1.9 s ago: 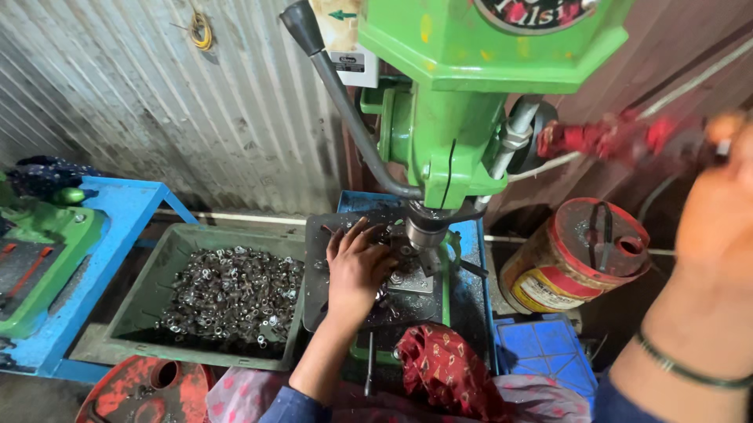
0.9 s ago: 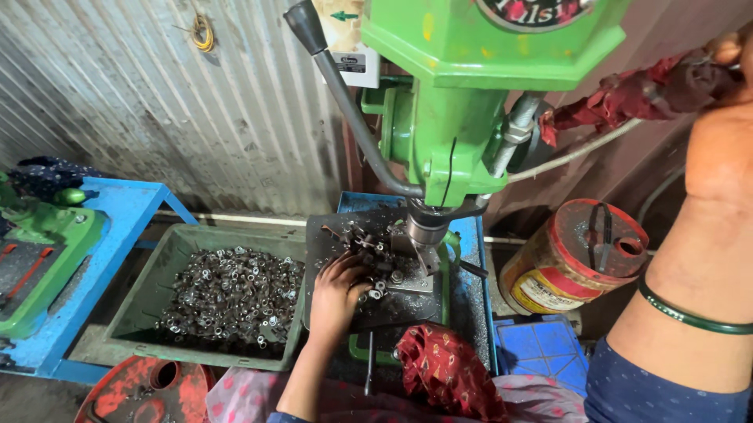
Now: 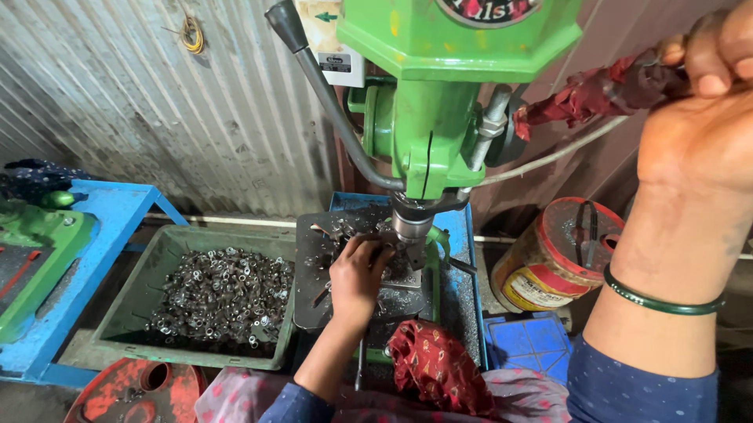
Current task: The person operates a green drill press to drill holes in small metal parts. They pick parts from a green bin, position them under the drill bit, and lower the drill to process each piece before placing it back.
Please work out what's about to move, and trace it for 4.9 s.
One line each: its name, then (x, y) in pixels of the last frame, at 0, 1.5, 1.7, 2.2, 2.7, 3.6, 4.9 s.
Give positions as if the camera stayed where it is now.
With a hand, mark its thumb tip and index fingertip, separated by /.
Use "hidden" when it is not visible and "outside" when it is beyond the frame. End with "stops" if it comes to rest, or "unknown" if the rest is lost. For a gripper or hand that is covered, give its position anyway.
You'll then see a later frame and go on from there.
drill feed lever wrapped in red cloth: (612, 90) hidden hidden hidden hidden hidden (605, 155)
small metal part with ring end: (384, 248) (391, 245) (363, 244) (369, 242) (375, 245) (387, 249) (390, 245)
left hand: (390, 252)/(382, 245) (386, 248)/(379, 236) (369, 244)/(358, 224) (366, 245)/(363, 245) (347, 276)/(312, 225) (379, 259)/(375, 246) (392, 255)/(388, 241)

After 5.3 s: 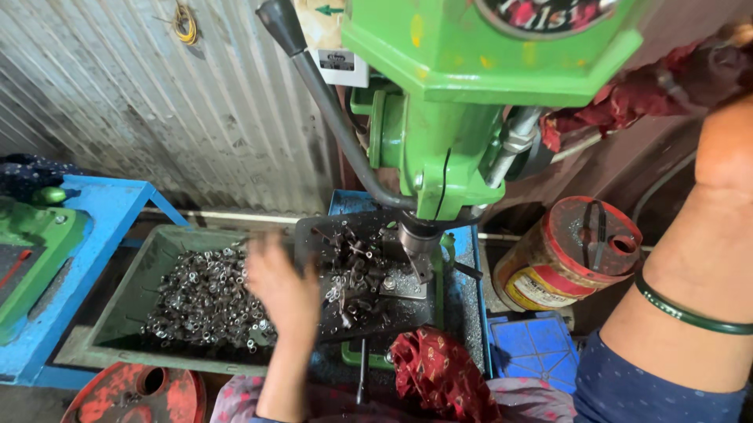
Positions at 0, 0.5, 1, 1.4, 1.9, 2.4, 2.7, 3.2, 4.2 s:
drill feed lever wrapped in red cloth: (647, 92) (645, 92) (643, 89) (642, 128) (605, 212) hidden hidden hidden hidden
small metal part with ring end: hidden (366, 263) (390, 260) (396, 256) (393, 257) (392, 252) (394, 257) (389, 260) (395, 252)
left hand: (321, 258)/(294, 240) (372, 277)/(364, 260) (392, 275)/(384, 254) (398, 271)/(389, 253) (391, 272)/(386, 253) (384, 253)/(380, 265) (378, 266)/(375, 265) (373, 278)/(374, 260) (389, 273)/(389, 246)
right hand: outside/(738, 90) outside/(739, 100) outside/(744, 107) outside outside/(727, 333) unknown

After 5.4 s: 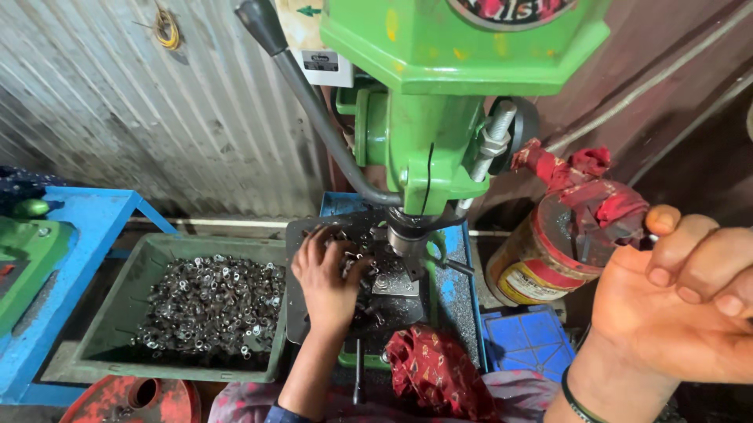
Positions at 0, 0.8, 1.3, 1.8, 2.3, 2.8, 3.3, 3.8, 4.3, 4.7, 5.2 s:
drill feed lever wrapped in red cloth: hidden hidden hidden hidden hidden (584, 199) (624, 117) (618, 93) stops
small metal part with ring end: hidden hidden (351, 262) (381, 261) (386, 256) (386, 257) (382, 248) (378, 256) stops
left hand: (366, 259)/(351, 246) (366, 276)/(363, 267) (358, 277)/(351, 258) (387, 271)/(377, 255) (389, 268)/(379, 254) (388, 269)/(376, 252) (379, 249)/(377, 254) (375, 267)/(371, 259) (378, 263)/(371, 257) (380, 273)/(374, 265) (382, 270)/(376, 259)

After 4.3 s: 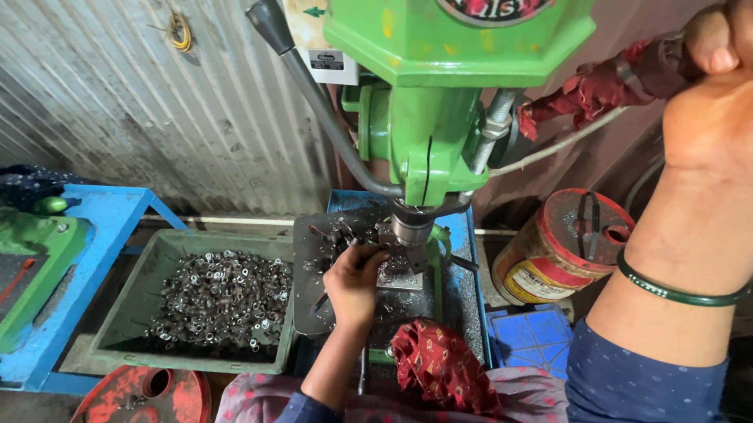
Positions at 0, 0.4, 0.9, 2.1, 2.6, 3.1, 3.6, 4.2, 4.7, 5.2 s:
drill feed lever wrapped in red cloth: (612, 85) (614, 88) (612, 89) (601, 157) (604, 135) (608, 111) (611, 86) (612, 86) (608, 89) (588, 182)
left hand: (384, 257)/(377, 252) (385, 267)/(379, 259) (387, 264)/(381, 253) (381, 261)/(374, 242) (323, 252)/(308, 231) (358, 244)/(360, 244) (356, 250)/(356, 243) (385, 271)/(378, 248) (388, 268)/(374, 234) (392, 263)/(370, 236)
right hand: outside/(728, 96) outside/(747, 101) outside/(748, 108) (741, 214)/(734, 235) unknown

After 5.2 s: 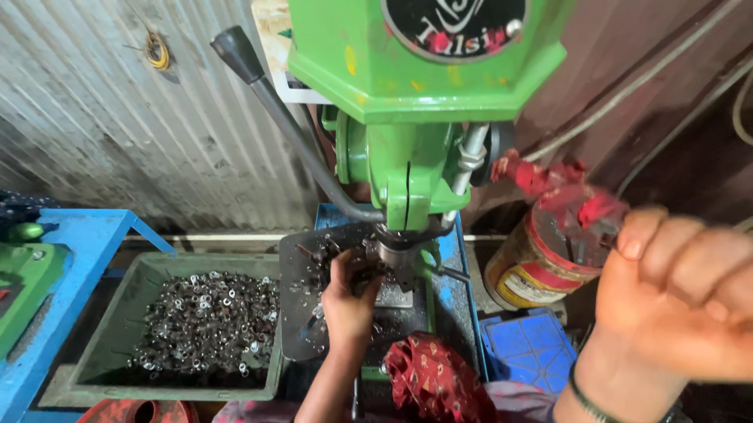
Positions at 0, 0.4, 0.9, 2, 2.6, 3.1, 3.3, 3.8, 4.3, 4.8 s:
drill feed lever wrapped in red cloth: (571, 196) (567, 200) (582, 94) (567, 192) (570, 191) (588, 106) stops
left hand: (381, 280)/(357, 253) (382, 281)/(360, 254) (370, 265)/(368, 270) (393, 299)/(367, 258) (366, 274)/(359, 254) (312, 274)/(288, 245) (356, 269)/(364, 233) (337, 261)/(337, 248) (364, 247)/(370, 233) (346, 239)/(339, 227)
right hand: outside/(712, 291) outside/(701, 313) outside/(727, 70) outside/(703, 286) outside/(711, 289) outside/(727, 102) outside/(723, 101) (747, 54)/(713, 102) outside/(716, 105) outside/(718, 110)

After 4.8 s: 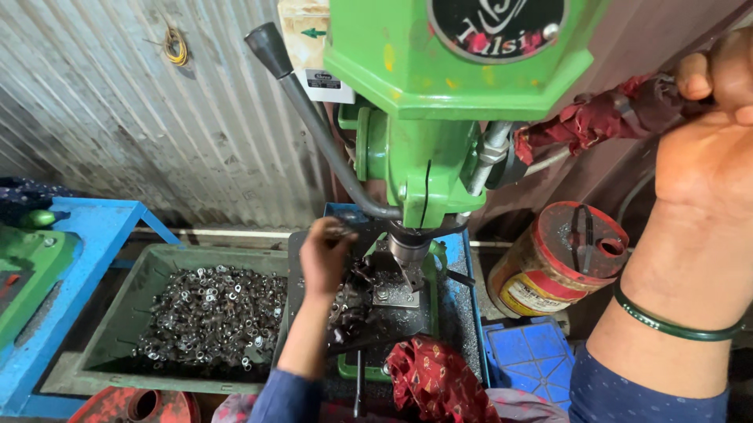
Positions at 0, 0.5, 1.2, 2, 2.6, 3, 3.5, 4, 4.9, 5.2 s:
drill feed lever wrapped in red cloth: (604, 116) (605, 119) (579, 211) (599, 104) (602, 104) (583, 205) (580, 202) (607, 105) (603, 112) (601, 114)
small metal part with ring end: (341, 233) (384, 269) (385, 270) (379, 264) (386, 269) (386, 265) (383, 261) hidden hidden hidden
left hand: (354, 238)/(348, 226) (392, 279)/(383, 267) (388, 280)/(377, 266) (372, 262)/(374, 270) (384, 281)/(378, 268) (382, 291)/(375, 254) (377, 290)/(378, 251) (303, 258)/(291, 241) (376, 274)/(370, 263) (384, 282)/(377, 271)
right hand: outside/(736, 122) outside/(736, 126) outside/(708, 336) outside outside/(751, 99) outside/(709, 324) outside/(710, 312) outside/(751, 104) outside/(745, 119) outside/(749, 117)

